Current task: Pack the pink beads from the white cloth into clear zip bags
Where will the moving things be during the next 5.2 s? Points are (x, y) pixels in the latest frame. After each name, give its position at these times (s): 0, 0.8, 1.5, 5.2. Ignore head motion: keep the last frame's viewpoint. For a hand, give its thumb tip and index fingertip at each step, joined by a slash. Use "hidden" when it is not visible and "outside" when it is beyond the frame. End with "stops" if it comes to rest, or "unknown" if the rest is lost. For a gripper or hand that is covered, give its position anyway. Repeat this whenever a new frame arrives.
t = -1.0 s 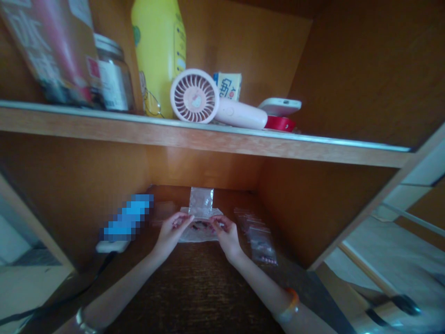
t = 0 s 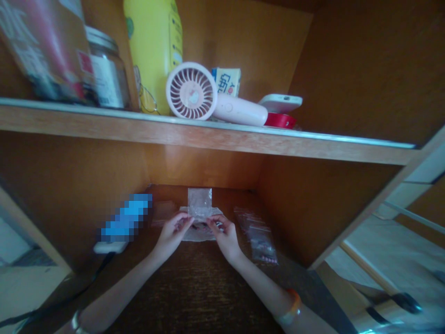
clear zip bag: (200, 203) (199, 209) (200, 209) (164, 215)
right hand: (208, 220)/(207, 222) (205, 223)/(202, 226) (203, 226)/(201, 228) (253, 227)/(248, 221)

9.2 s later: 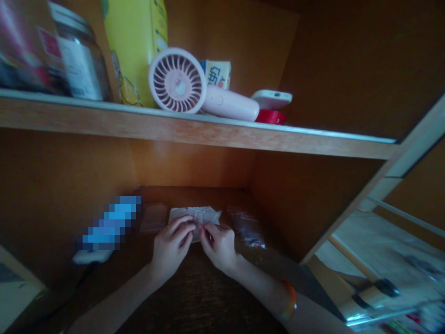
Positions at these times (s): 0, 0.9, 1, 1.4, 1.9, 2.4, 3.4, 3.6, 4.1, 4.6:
clear zip bag: (198, 227) (195, 226) (195, 226) (199, 221) (195, 221) (199, 219) (202, 217) (201, 216) (191, 206) (196, 203)
left hand: (190, 230)/(196, 230) (188, 228)/(197, 225) (188, 226)/(195, 221) (189, 226)/(194, 216) (192, 228)/(197, 221) (188, 231)/(193, 233) (198, 236)/(203, 218) (197, 234)/(201, 214) (187, 223)/(185, 206) (189, 220)/(187, 217)
right hand: (201, 229)/(201, 235) (197, 231)/(193, 234) (196, 231)/(192, 235) (199, 220)/(194, 228) (199, 219)/(189, 232) (195, 225)/(193, 224) (199, 232)/(200, 220) (198, 233)/(201, 217) (202, 219)/(203, 213) (208, 214)/(206, 216)

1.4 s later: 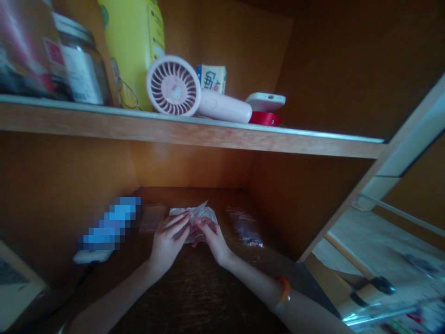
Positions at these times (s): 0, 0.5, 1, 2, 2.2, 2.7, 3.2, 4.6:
clear zip bag: (197, 221) (193, 221) (197, 218) (200, 217) (200, 216) (189, 206) (195, 203) (191, 202)
left hand: (187, 225)/(193, 216) (190, 227)/(195, 220) (187, 230)/(192, 233) (196, 235)/(201, 217) (196, 234)/(199, 213) (185, 222)/(183, 206) (187, 219)/(185, 216) (186, 220)/(187, 222)
right hand: (197, 220)/(192, 227) (197, 218)/(187, 232) (193, 224)/(191, 224) (197, 232)/(198, 220) (197, 232)/(200, 217) (200, 218)/(201, 213) (206, 214)/(204, 216) (203, 217)/(201, 219)

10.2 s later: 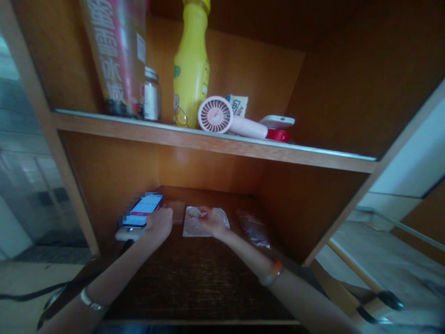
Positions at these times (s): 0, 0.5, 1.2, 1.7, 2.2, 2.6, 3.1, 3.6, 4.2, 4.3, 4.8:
clear zip bag: (256, 233) (254, 232) (232, 248) (207, 241) (212, 242) (210, 243) (214, 249) (213, 250) (218, 234) (217, 232) (216, 228)
left hand: (165, 216)/(168, 220) (209, 218)/(207, 218) (229, 233)/(228, 225) (216, 224)/(212, 218) (223, 230)/(217, 246) (217, 226)/(213, 239) (216, 232)/(209, 240) (215, 235)/(207, 243) (214, 231)/(212, 230) (212, 229)/(214, 230) (215, 233)/(220, 229)

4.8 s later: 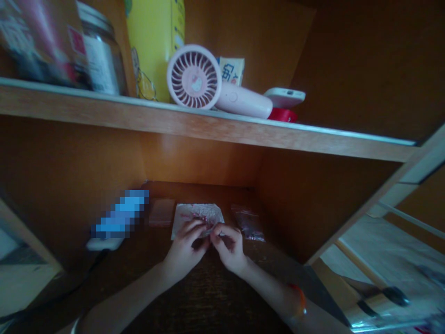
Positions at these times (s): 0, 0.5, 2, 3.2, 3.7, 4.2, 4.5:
clear zip bag: (207, 233) (220, 244) (207, 220) (197, 215) (197, 211) stops
left hand: (207, 237)/(213, 232) (214, 248)/(223, 247) (200, 226)/(212, 225) (197, 228)/(195, 208) (195, 226)/(194, 210) unknown
right hand: (212, 234)/(214, 243) (234, 222)/(225, 214) (215, 207)/(202, 213) (205, 205)/(203, 199) (206, 205)/(207, 197) (204, 207)/(199, 206) (207, 206)/(203, 205)

